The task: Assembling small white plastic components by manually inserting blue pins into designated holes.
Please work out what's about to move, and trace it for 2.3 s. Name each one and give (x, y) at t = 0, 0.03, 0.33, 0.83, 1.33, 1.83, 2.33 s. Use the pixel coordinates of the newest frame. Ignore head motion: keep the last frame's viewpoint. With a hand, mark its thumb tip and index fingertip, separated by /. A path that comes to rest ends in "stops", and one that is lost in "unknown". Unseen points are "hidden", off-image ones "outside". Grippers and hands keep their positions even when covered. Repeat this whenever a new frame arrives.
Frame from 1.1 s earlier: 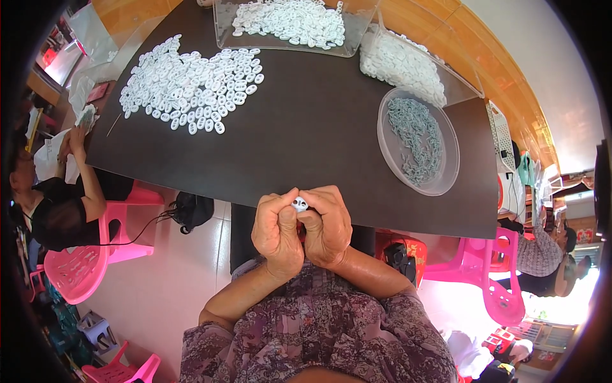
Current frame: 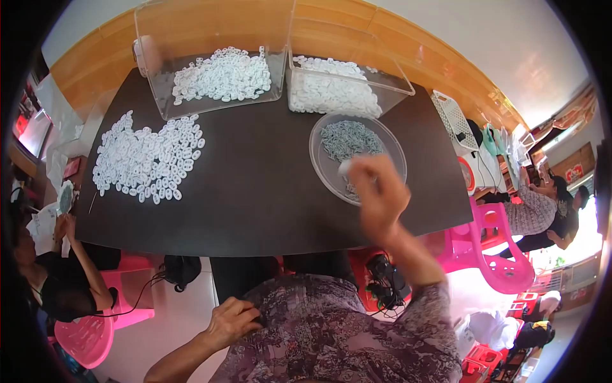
small white oval plastic component: (345, 168) (354, 150) (374, 63) hidden hidden hidden hidden
pinch of small blue pins: hidden hidden hidden hidden hidden (350, 150) (296, 136)
left hand: (260, 324)/(259, 312) (255, 329)/(256, 318) (256, 336)/(262, 327) (256, 330)/(268, 321) (251, 345)/(262, 337) (258, 337)/(266, 330) (295, 300)/(301, 290)
right hand: (349, 173)/(350, 166) (362, 155)/(364, 148) (379, 57)/(380, 55) (368, 126)/(367, 120) (345, 150)/(337, 145) (355, 150)/(353, 147) (302, 136)/(301, 132)

